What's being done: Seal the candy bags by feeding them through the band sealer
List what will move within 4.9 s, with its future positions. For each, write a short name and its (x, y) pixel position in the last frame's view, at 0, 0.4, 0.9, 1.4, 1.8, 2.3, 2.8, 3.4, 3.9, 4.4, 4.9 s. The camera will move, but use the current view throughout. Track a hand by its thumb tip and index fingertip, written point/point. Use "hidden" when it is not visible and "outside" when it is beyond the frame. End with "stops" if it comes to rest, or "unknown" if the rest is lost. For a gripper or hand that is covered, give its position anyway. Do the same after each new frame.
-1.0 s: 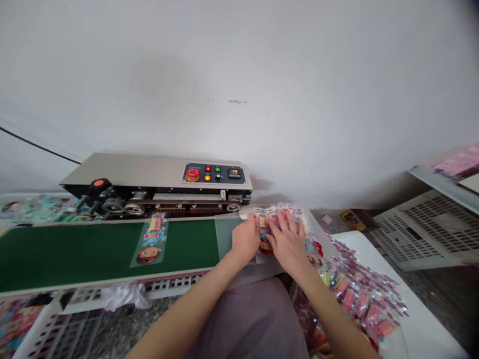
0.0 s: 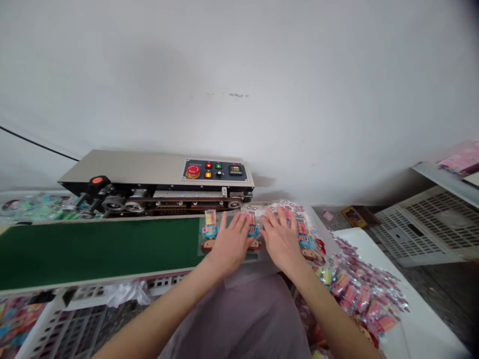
blue cartoon candy bag: (210, 232) (146, 238) (146, 238) hidden hidden hidden hidden hidden hidden hidden hidden
blue cartoon candy bag: (251, 235) (228, 236) (160, 237) (160, 237) hidden hidden hidden hidden hidden hidden hidden
blue cartoon candy bag: hidden (274, 232) (253, 234) (253, 230) (252, 230) (252, 231) (241, 233) (179, 234) (179, 234) hidden hidden
blue cartoon candy bag: hidden hidden hidden hidden hidden hidden hidden (261, 233) (248, 236) (201, 233) (201, 233)
blue cartoon candy bag: hidden hidden hidden hidden hidden hidden hidden hidden (266, 233) (257, 234) (226, 232)
left hand: (252, 237)/(250, 221) (243, 239)/(241, 221) (251, 237)/(252, 223) (262, 247)/(263, 229) (263, 248)/(264, 229) (261, 246)/(262, 228) (255, 243)/(254, 225) (243, 242)/(243, 229) (260, 244)/(261, 224) (256, 240)/(254, 223) (237, 238)/(236, 221)
right hand: (263, 229)/(259, 218) (261, 231)/(260, 217) (258, 225)/(260, 214) (256, 214)/(249, 213) (255, 213)/(248, 211) (263, 213)/(252, 211) (259, 224)/(262, 211) (264, 234)/(263, 217) (273, 235)/(269, 219) (277, 226)/(278, 214) (253, 217)/(261, 205)

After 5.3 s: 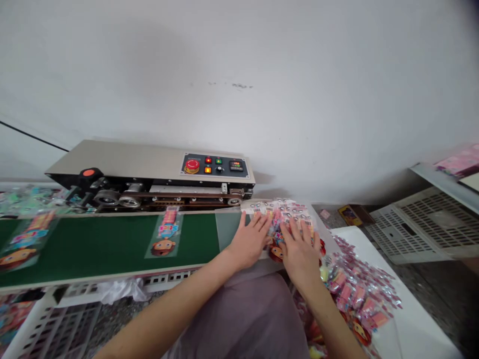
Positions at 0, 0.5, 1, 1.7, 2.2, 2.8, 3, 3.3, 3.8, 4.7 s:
blue cartoon candy bag: (259, 230) (252, 232) (252, 233) (221, 231) (147, 232) (147, 232) hidden hidden hidden hidden
blue cartoon candy bag: hidden hidden hidden (257, 230) (245, 233) (166, 233) (166, 233) (166, 233) hidden hidden
blue cartoon candy bag: hidden hidden hidden hidden (270, 230) (257, 231) (248, 232) (235, 230) (162, 233) (162, 233)
blue cartoon candy bag: hidden hidden hidden hidden hidden hidden hidden (265, 228) (263, 229) (254, 231)
left hand: (270, 237)/(274, 219) (250, 242)/(262, 226) (253, 239)/(262, 225) (237, 234)/(237, 219) (252, 240)/(254, 222) (269, 241)/(266, 222) (256, 240)/(255, 221) (243, 239)/(241, 219) (255, 251)/(256, 233) (262, 240)/(262, 224)
right hand: (286, 240)/(282, 225) (259, 209)/(250, 208) (267, 214)/(258, 208) (252, 225)/(254, 211) (269, 229)/(266, 215) (281, 226)/(288, 212) (259, 226)/(269, 213) (260, 223)/(265, 211) (268, 225)/(270, 212) (270, 212)/(260, 203)

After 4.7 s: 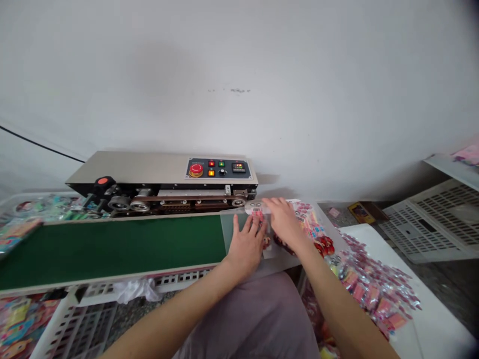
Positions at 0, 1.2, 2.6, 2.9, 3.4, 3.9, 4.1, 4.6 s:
blue cartoon candy bag: (259, 231) (130, 238) hidden hidden hidden hidden hidden hidden
blue cartoon candy bag: hidden (250, 232) (84, 242) hidden hidden hidden hidden hidden
blue cartoon candy bag: hidden (270, 233) (238, 229) (197, 230) (122, 236) (122, 236) hidden hidden
blue cartoon candy bag: hidden hidden hidden (262, 229) (268, 231) (253, 230) (250, 230) (244, 229)
blue cartoon candy bag: hidden hidden hidden hidden (271, 233) (262, 231) (259, 230) (257, 231)
left hand: (267, 240)/(267, 224) (250, 237)/(258, 218) (243, 240)/(244, 223) (234, 235)/(237, 222) (248, 227)/(254, 214) (243, 232)/(249, 223) (243, 230)/(248, 223) (252, 240)/(255, 223)
right hand: (274, 211)/(264, 203) (277, 230)/(271, 218) (276, 224)/(283, 211) (261, 223)/(271, 211) (277, 224)/(272, 211) (262, 229)/(255, 216) (269, 227)/(261, 216) (268, 228)/(260, 216)

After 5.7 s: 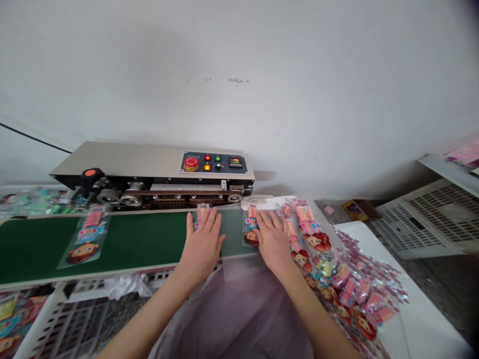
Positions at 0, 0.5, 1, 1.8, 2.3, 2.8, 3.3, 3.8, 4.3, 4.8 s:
blue cartoon candy bag: (204, 229) (121, 237) (121, 237) hidden hidden hidden hidden hidden hidden hidden
blue cartoon candy bag: (251, 226) (249, 228) (237, 228) (120, 234) (120, 234) hidden hidden hidden hidden hidden
pink mermaid candy bag: (296, 245) (296, 245) (300, 247) (273, 239) (257, 232) (235, 225) (160, 231) (160, 231) hidden hidden
blue cartoon candy bag: hidden hidden hidden (283, 216) (272, 225) (259, 228) (260, 230) (240, 226) (172, 230) (172, 230)
blue cartoon candy bag: hidden hidden hidden hidden hidden (272, 223) (270, 224) (268, 224) (264, 228) (256, 227)
left hand: (224, 234)/(225, 217) (252, 245)/(252, 226) (244, 239)/(245, 222) (260, 232)/(265, 221) (262, 239)/(260, 220) (238, 236)/(238, 218) (264, 247)/(265, 227) (246, 241)/(246, 221) (269, 246)/(268, 226) (272, 239)/(270, 222)
right hand: (257, 227)/(255, 214) (258, 211)/(250, 204) (269, 230)/(270, 217) (279, 227)/(274, 226) (274, 217)/(269, 211) (262, 225)/(264, 212) (270, 219)/(260, 210) (265, 228)/(263, 214) (270, 211)/(260, 206) (303, 226)/(304, 214)

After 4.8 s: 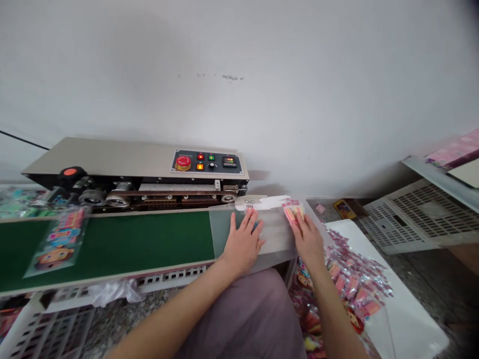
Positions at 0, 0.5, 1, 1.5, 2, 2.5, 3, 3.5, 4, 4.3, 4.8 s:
blue cartoon candy bag: (250, 226) (222, 226) (141, 233) (141, 233) hidden hidden hidden hidden hidden hidden hidden
pink mermaid candy bag: (298, 223) (260, 223) (255, 227) (251, 228) (253, 228) (254, 229) (235, 226) (166, 232) (166, 232) (166, 232) hidden
pink mermaid candy bag: hidden hidden hidden hidden hidden (272, 225) (257, 225) (251, 226) (206, 228) (153, 234) (153, 234)
pink mermaid candy bag: hidden hidden hidden hidden hidden hidden hidden (269, 225) (249, 230) (250, 230) (235, 226)
pink mermaid candy bag: hidden hidden hidden hidden hidden hidden hidden hidden hidden (268, 224) (255, 227)
left hand: (266, 238)/(264, 220) (237, 231)/(234, 215) (264, 236)/(265, 219) (256, 237)/(259, 221) (255, 237)/(258, 222) (259, 238)/(259, 221) (241, 235)/(241, 219) (260, 238)/(259, 219) (233, 230)/(230, 215) (256, 235)/(261, 221) (242, 229)/(243, 214)
right hand: (296, 224)/(298, 212) (254, 220)/(263, 210) (275, 222)/(270, 210) (256, 205)/(248, 206) (255, 206)/(247, 204) (271, 217)/(268, 206) (250, 223)/(254, 208) (271, 223)/(271, 209) (261, 217)/(261, 205) (273, 224)/(272, 212) (259, 231)/(253, 217)

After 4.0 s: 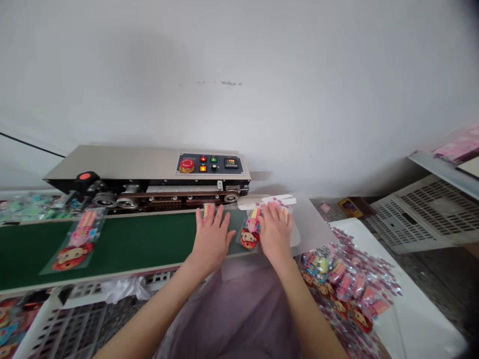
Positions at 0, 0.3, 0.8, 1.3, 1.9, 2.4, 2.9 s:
pink mermaid candy bag: (210, 227) (160, 234) (160, 234) hidden hidden hidden hidden
pink mermaid candy bag: (251, 228) (252, 228) (238, 225) (174, 232) (174, 232) hidden hidden
pink mermaid candy bag: hidden (269, 222) (257, 225) (253, 227) (249, 225) (216, 226) (136, 235)
pink mermaid candy bag: hidden hidden (266, 224) (269, 228) (270, 229) (259, 227) (242, 225)
left hand: (236, 229)/(233, 214) (258, 234)/(263, 220) (244, 228)/(245, 214) (259, 232)/(258, 216) (256, 234)/(255, 217) (236, 230)/(234, 214) (246, 244)/(244, 224)
right hand: (262, 216)/(263, 205) (274, 223)/(274, 211) (261, 230)/(255, 216) (266, 221)/(262, 209) (273, 218)/(267, 204) (262, 227)/(258, 213) (246, 228)/(241, 214)

